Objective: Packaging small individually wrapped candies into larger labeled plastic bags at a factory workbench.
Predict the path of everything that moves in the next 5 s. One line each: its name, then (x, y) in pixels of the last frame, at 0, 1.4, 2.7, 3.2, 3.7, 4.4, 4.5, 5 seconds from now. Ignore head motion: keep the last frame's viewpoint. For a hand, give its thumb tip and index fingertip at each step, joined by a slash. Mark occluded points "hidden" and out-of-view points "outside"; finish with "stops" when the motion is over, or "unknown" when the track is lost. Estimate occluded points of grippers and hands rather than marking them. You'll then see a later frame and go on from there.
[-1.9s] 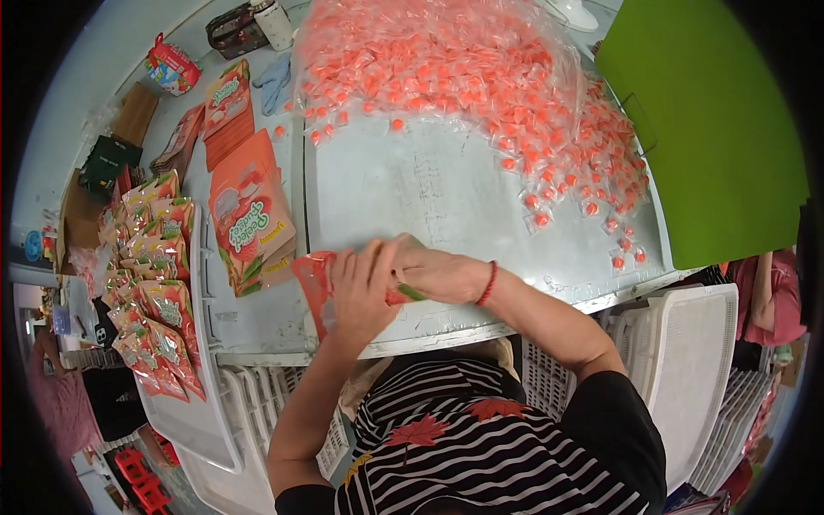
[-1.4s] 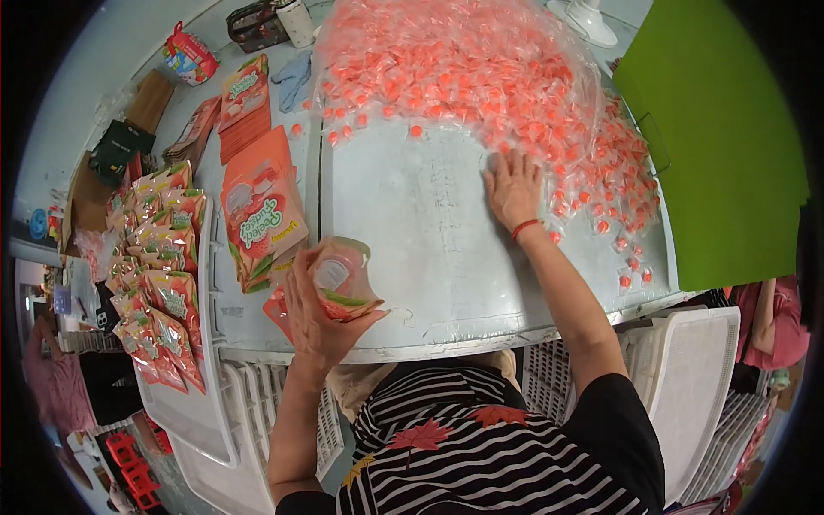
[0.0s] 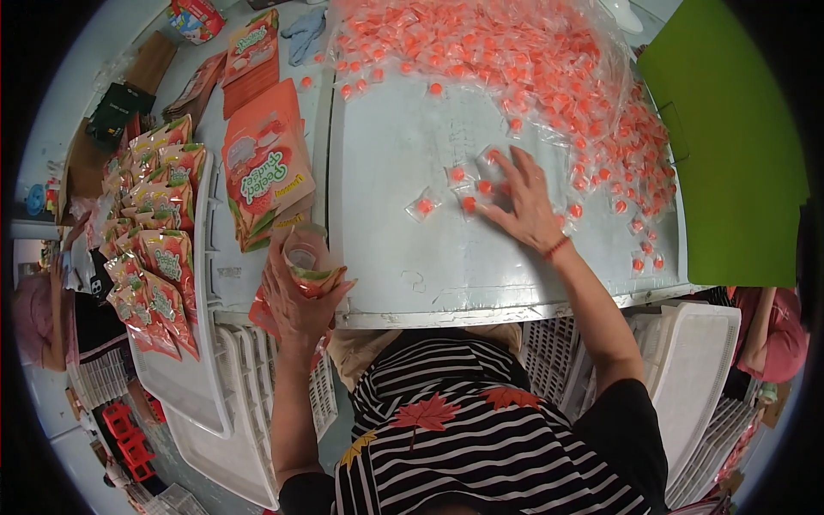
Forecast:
bunch of wrapped red candies: (466, 191) (366, 234) (366, 234) (387, 219) (403, 215) stops
left hand: (344, 283)/(275, 238) (329, 288)/(256, 252) (330, 286)/(251, 247) (331, 283)/(255, 243) (329, 281)/(261, 242) (332, 284)/(259, 246) (333, 287)/(259, 249) (333, 288)/(261, 254)
right hand: (484, 206)/(499, 159) (537, 97)/(525, 92) (460, 163)/(467, 133) (419, 201)/(418, 177) (576, 190)/(564, 176) (499, 217)/(522, 171) (474, 215)/(489, 171) (499, 171)/(514, 143)

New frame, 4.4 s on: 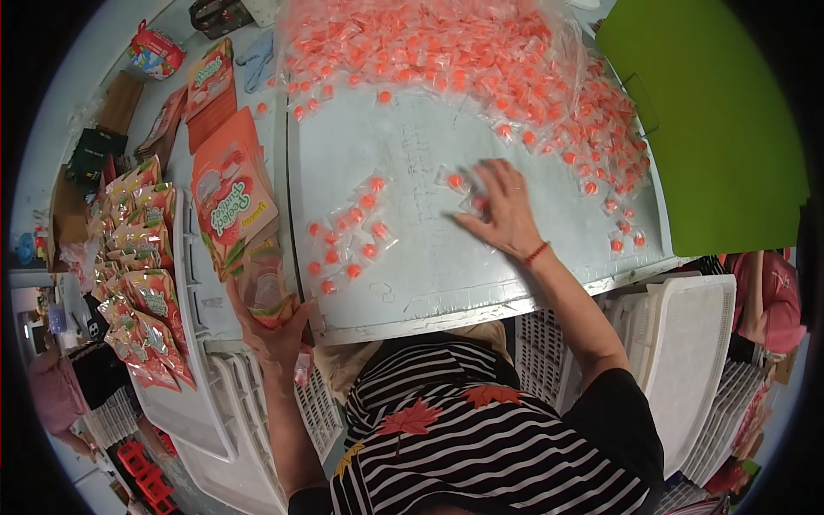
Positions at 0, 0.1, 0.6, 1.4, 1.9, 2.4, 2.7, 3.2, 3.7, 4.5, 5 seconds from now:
pink Peeled Fudge pouch: (266, 286) (268, 287) (270, 297) (278, 291) (293, 276) (295, 265) (291, 269) (245, 286) (256, 288) (272, 264) (286, 263)
bunch of wrapped red candies: (349, 234) (349, 234) (349, 234) (331, 240) (355, 243) (299, 217) (311, 231) (326, 249) (319, 258) (303, 245) (312, 258)
left hand: (305, 305)/(230, 277) (306, 308)/(231, 281) (306, 308)/(234, 285) (330, 290)/(268, 251) (348, 270)/(280, 230) (359, 254)/(297, 220) (354, 246)/(293, 215) (292, 290)/(205, 283) (304, 288)/(228, 270) (329, 252)/(256, 222) (348, 254)/(278, 215)
right hand: (462, 216)/(480, 167) (436, 218)/(445, 172) (456, 170)/(468, 140) (365, 227)/(355, 185) (377, 187)/(385, 188) (311, 193)/(312, 168) (323, 223)/(327, 215) (367, 120)/(365, 107) (331, 251)/(319, 212) (309, 185)/(299, 180) (288, 190)/(292, 190)

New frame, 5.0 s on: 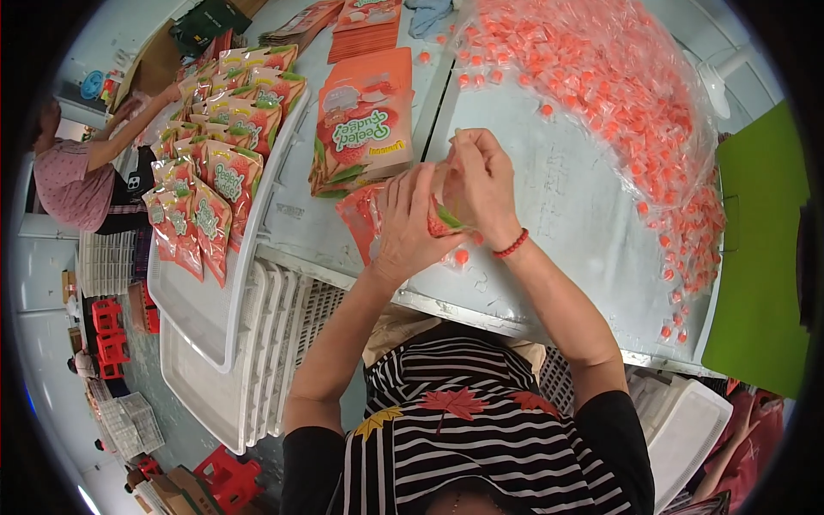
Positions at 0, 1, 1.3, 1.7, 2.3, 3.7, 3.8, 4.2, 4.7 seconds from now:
pink Peeled Fudge pouch: (406, 209) (395, 208) (377, 177) (331, 195) (353, 196) (389, 194) (399, 197) (439, 195) (427, 190)
bunch of wrapped red candies: (463, 219) (445, 253) (445, 253) (461, 238) (508, 239) hidden hidden hidden hidden
left hand: (463, 230)/(427, 162) (461, 216)/(416, 156) (432, 203)/(357, 142) (383, 213)/(283, 177) (407, 220)/(315, 172) (440, 221)/(365, 163) (443, 225)/(374, 165) (487, 225)/(422, 158) (479, 209)/(414, 152)
right hand: (452, 145)/(450, 147) (443, 154)/(439, 153) (465, 175)/(468, 154) (411, 238)/(414, 205) (465, 250)/(461, 231) (515, 236)/(541, 198) (503, 211)/(522, 177) (518, 163)/(525, 181) (451, 196)/(463, 183)

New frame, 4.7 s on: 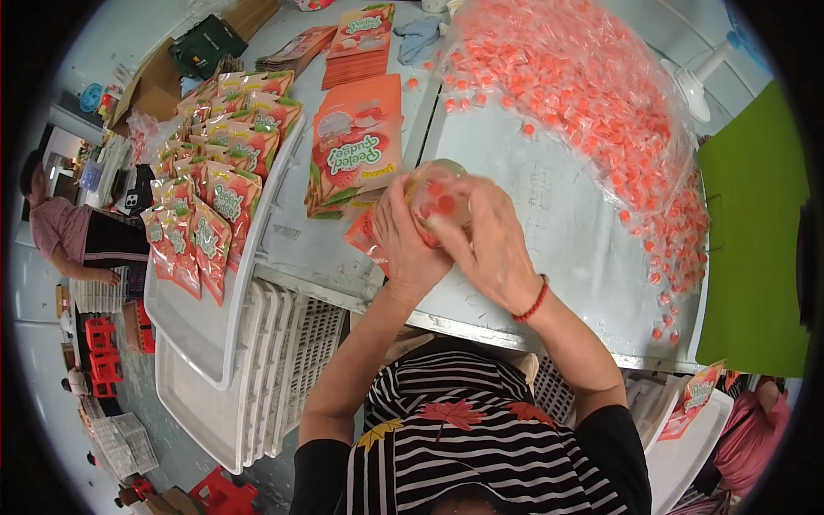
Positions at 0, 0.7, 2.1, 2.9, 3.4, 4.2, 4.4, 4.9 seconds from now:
pink Peeled Fudge pouch: (418, 209) (431, 262) (461, 271) (418, 269) (316, 232) (211, 247) stops
filled pink candy pouch: (157, 239) (157, 239) (157, 239) (157, 239) (157, 239) (163, 246) (163, 234) (172, 229)
left hand: (467, 227)/(406, 174) (421, 226)/(438, 226) (444, 237)/(456, 233) (403, 231)/(409, 227) (395, 271)/(292, 228) (186, 245)/(165, 254) (184, 233)/(169, 244) (179, 245)/(173, 241)
right hand: (441, 213)/(451, 201) (475, 289)/(478, 269) (490, 256)/(507, 234) (470, 271)/(482, 256) (328, 242)/(330, 232) (438, 250)/(437, 256) (432, 255)/(431, 259) (435, 266)/(436, 266)

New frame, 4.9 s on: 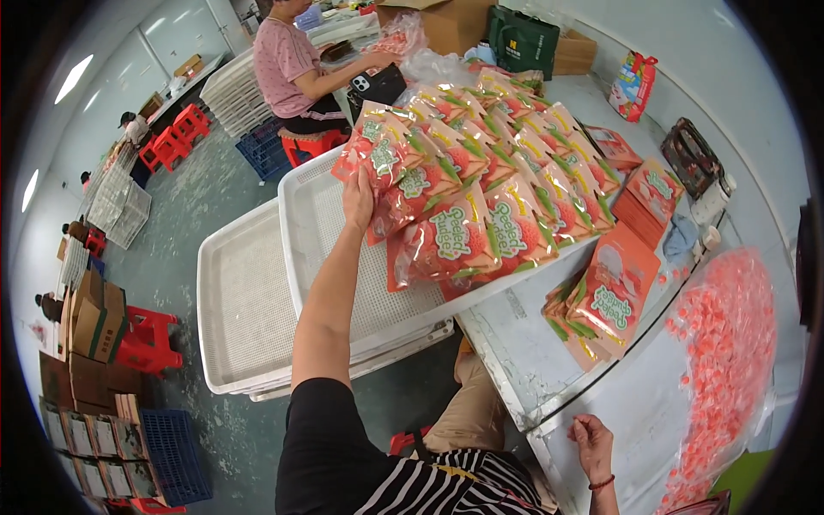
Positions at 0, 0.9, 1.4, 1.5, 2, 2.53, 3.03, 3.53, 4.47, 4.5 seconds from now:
pink Peeled Fudge pouch: (614, 290) (614, 290) (614, 290) (614, 290) (614, 290) (614, 290) (617, 287) (638, 360) (635, 394) (633, 397)
filled pink candy pouch: (377, 154) (387, 142) (382, 140) (382, 138) (365, 137) (385, 156) stops
left hand: (368, 174)/(360, 161) (366, 163)/(359, 150) (359, 149)/(349, 149) (356, 148)/(347, 153) (342, 143)/(352, 143) (588, 340)/(607, 323) (575, 319)/(596, 313) (607, 405)/(606, 396) (613, 421)/(632, 417) (611, 424)/(631, 419)
right hand: (575, 423)/(572, 422) (564, 423)/(562, 421) (571, 421)/(569, 419) (571, 422)/(569, 421) (569, 427)/(569, 423) (568, 447)/(567, 441) (572, 454)/(567, 449) (609, 427)/(604, 421) (614, 439)/(614, 443) (612, 439)/(612, 443)

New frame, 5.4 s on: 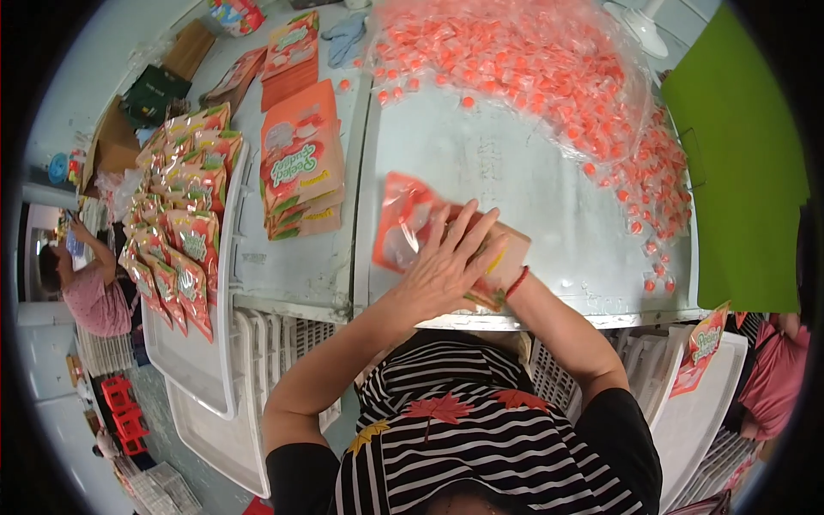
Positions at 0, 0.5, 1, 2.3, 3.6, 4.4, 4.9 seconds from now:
pink Peeled Fudge pouch: (444, 242) (383, 242) (360, 264) (332, 273) (301, 280) (316, 271) (316, 271)
bunch of wrapped red candies: hidden hidden (536, 97) (502, 198) (393, 223) stops
left hand: (479, 307)/(500, 238) (425, 260)/(424, 212) (394, 282)/(357, 225) (363, 287)/(319, 244) (330, 293)/(275, 260) (346, 284)/(292, 246) (347, 281)/(292, 245)
right hand: (467, 216)/(442, 215) (463, 256)/(446, 252) (502, 102)/(521, 81) (536, 208)/(541, 193) (450, 111)/(469, 83) (485, 188)/(483, 159) (528, 177)/(519, 153)

